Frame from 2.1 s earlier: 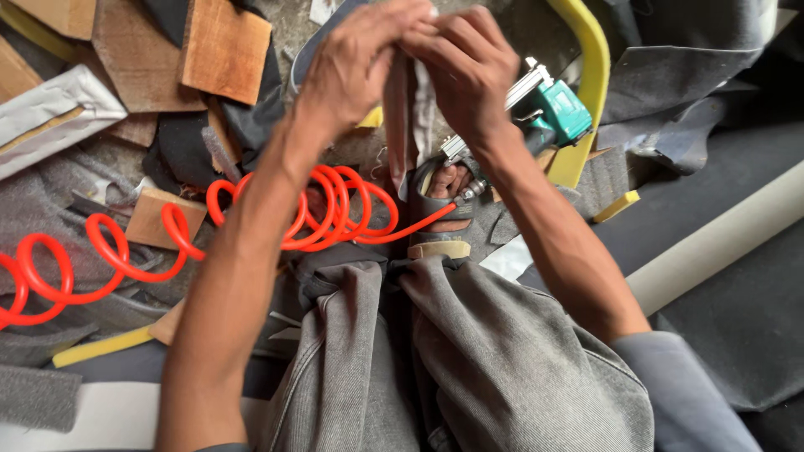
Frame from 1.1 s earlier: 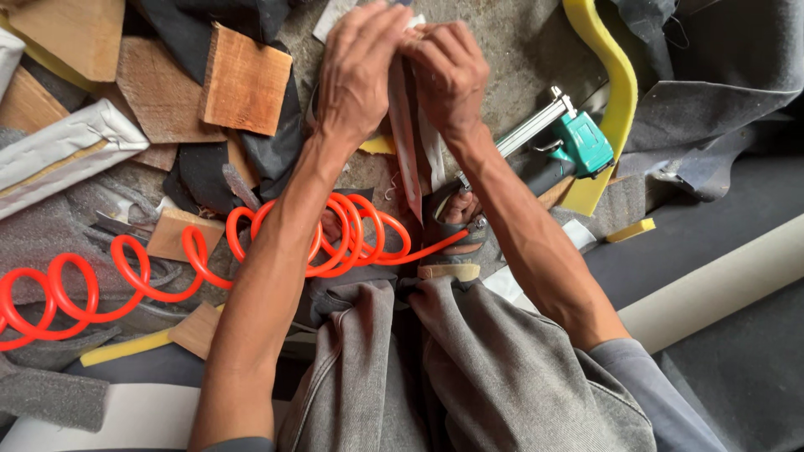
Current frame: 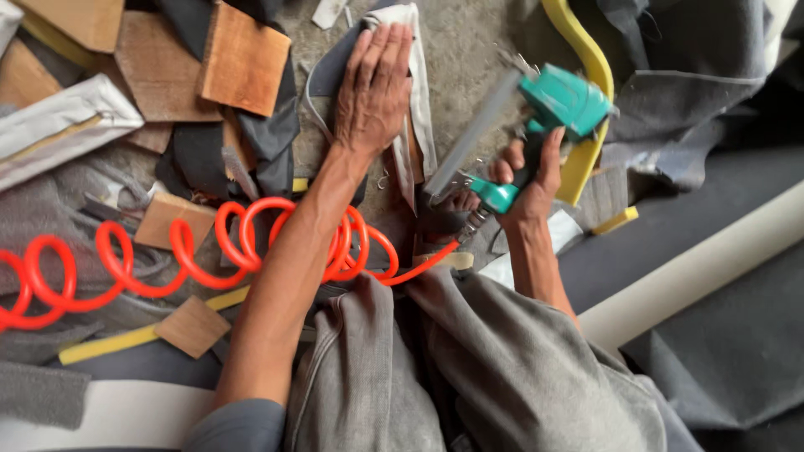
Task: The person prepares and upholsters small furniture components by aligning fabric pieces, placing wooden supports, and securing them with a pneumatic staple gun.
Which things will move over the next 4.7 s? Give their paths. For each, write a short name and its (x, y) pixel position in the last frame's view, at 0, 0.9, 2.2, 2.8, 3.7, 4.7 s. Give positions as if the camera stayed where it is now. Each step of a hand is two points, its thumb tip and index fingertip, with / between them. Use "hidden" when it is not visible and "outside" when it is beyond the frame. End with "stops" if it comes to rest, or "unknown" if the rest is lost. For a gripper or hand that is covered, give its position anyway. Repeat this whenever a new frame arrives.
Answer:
teal pneumatic staple gun: (528, 132) (455, 77) (445, 81) (532, 117) (528, 148) (528, 148)
orange coiled air hose: (226, 251) (239, 257) (241, 269) (235, 247) (248, 242) (248, 242)
wood piece wrapped in white fabric: (407, 100) (409, 105) (399, 117) (401, 103) (476, 105) (484, 117)
left hand: (409, 81)/(408, 36) (406, 92)/(409, 63) (393, 128)/(399, 112) (404, 162)/(442, 133) (443, 114)/(462, 68) (477, 135)/(479, 105)
right hand: (559, 130)/(533, 143) (436, 74)/(442, 88) (434, 77)/(438, 88) (539, 100)/(528, 110) (511, 118)/(490, 86) (525, 133)/(490, 94)

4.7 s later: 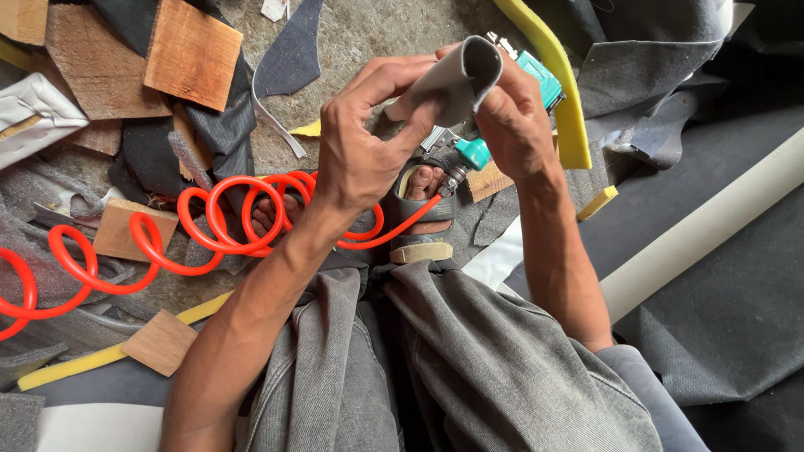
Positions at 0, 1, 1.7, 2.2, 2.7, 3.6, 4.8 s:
teal pneumatic staple gun: (515, 107) (515, 107) (515, 107) (515, 107) (515, 107) (505, 97) (406, 24)
orange coiled air hose: (207, 236) (207, 236) (207, 236) (207, 236) (207, 236) (196, 240) (142, 268)
wood piece wrapped in white fabric: (446, 85) (445, 103) (439, 106) (399, 74) (399, 75) (389, 50) (396, 57)
left hand: (438, 106)/(438, 71) (421, 110)/(438, 87) (417, 117)/(432, 77) (370, 16)/outside (376, 19)/outside (382, 32)/outside (393, 44)/(392, 2)
right hand: (492, 99)/(453, 59) (446, 131)/(440, 76) (452, 102)/(454, 90) unknown

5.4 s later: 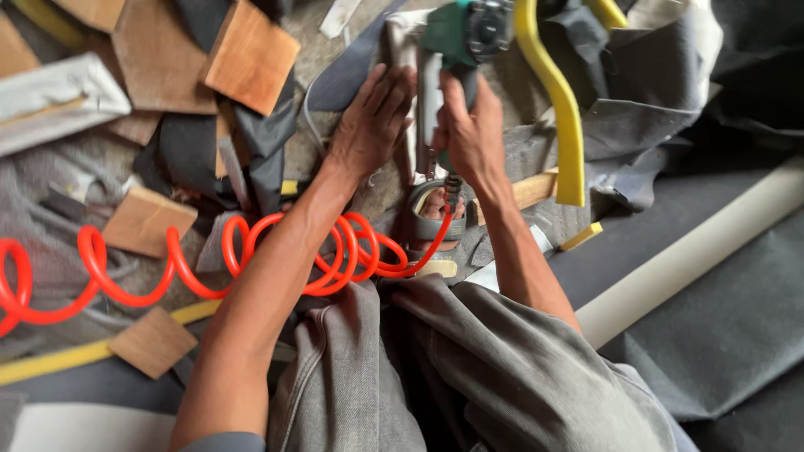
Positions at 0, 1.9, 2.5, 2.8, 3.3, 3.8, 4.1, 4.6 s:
teal pneumatic staple gun: (455, 75) (505, 168) stops
orange coiled air hose: (226, 257) (375, 246) stops
long wooden plank: (525, 192) (506, 223) (419, 99) (391, 83) (388, 114) (392, 104) (392, 106) (399, 107)
grey and cream fabric scraps: (647, 107) (647, 107) (644, 122) (605, 109) (594, 119) (612, 144) (586, 141) (623, 125)
left hand: (410, 122)/(413, 84) (273, 96)/(247, 31) (346, 117)/(330, 69) (340, 101)/(320, 51) (331, 126)/(331, 96) (340, 137)/(341, 107) (350, 139)/(349, 115) (340, 152)/(342, 128)
right hand: (445, 76)/(438, 86) (494, 241)/(502, 212) (617, 95)/(680, 77) (594, 152)/(638, 135) (582, 122)/(606, 108) (593, 206)/(600, 192) (718, 202)/(729, 198) (654, 129)/(668, 112)

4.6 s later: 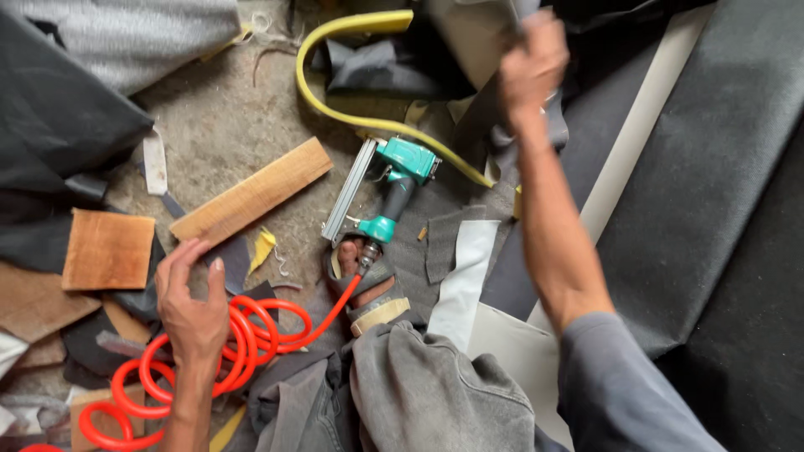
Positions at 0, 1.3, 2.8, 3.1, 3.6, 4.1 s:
long wooden plank: (251, 195) (241, 184) (236, 185) (227, 192) (260, 143) (241, 139)
grey fabric sheet with white face: hidden hidden (111, 179) (95, 178) (79, 194) (79, 194)
left hand: (218, 263)/(206, 244) (280, 245)/(285, 235) (148, 155)/(145, 148) (134, 167)/(121, 163) (212, 219)/(189, 184) (172, 229)/(167, 201)
right hand: (522, 47)/(523, 24) outside (292, 172)/(253, 144) (295, 191)/(249, 151) (307, 136)/(269, 105) (293, 133)/(261, 98)

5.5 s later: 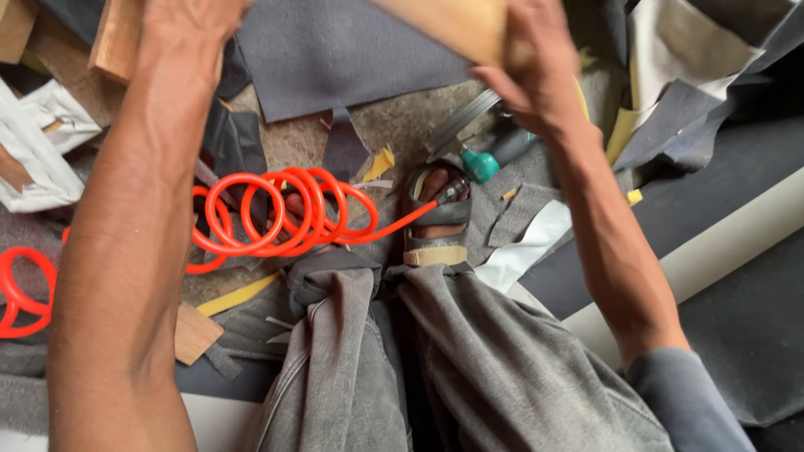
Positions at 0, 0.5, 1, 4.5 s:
long wooden plank: (459, 23) (579, 21) (417, 44) (382, 49)
grey fabric sheet with white face: (352, 56) (352, 56) (352, 56) (384, 75)
right hand: (481, 65)/(514, 5) (564, 45)/(599, 10) (450, 85)/(458, 21) (391, 30)/(385, 26)

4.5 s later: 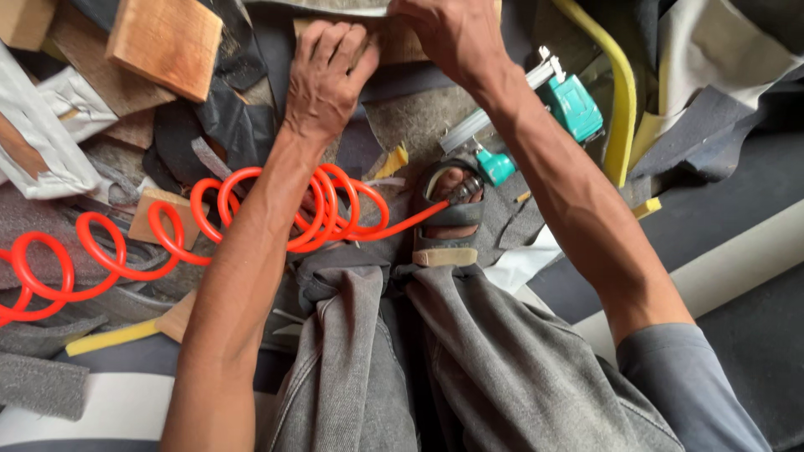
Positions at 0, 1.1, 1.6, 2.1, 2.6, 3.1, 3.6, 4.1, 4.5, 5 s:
teal pneumatic staple gun: (534, 126) (527, 144) (440, 59) (521, 57) (523, 46) (528, 43) (399, 56) (389, 63) (370, 68) (427, 46)
orange coiled air hose: (226, 223) (209, 258) (196, 286) (194, 271) (234, 250) (243, 261) (161, 294) (171, 299) (175, 296) (168, 300)
long wooden plank: (396, 38) (396, 28) (368, 42) (416, 28) (397, 54) (387, 28) (357, 22) (382, 20) (428, 1) (372, 23)
grey fabric sheet with white face: (396, 73) (390, 45) (330, 38) (380, 34) (372, 54) (388, 46) (356, 60) (353, 68) (348, 60) (364, 62)
left hand: (358, 63)/(368, 45) (370, 46)/(396, 11) (396, 46)/(395, 7) (416, 57)/outside (436, 35)/outside (351, 69)/(338, 7) (356, 45)/outside (353, 53)/(333, 22) (340, 49)/(332, 30) (326, 55)/(329, 34)
right hand: (405, 16)/(399, 12) (559, 148)/(514, 171) (417, 69)/(426, 71) (494, 74)/(489, 82) (508, 54)/(504, 60) (504, 50)/(503, 57) (380, 72)/(389, 76) (366, 69)/(377, 66) (346, 75)/(363, 67) (397, 54)/(408, 57)

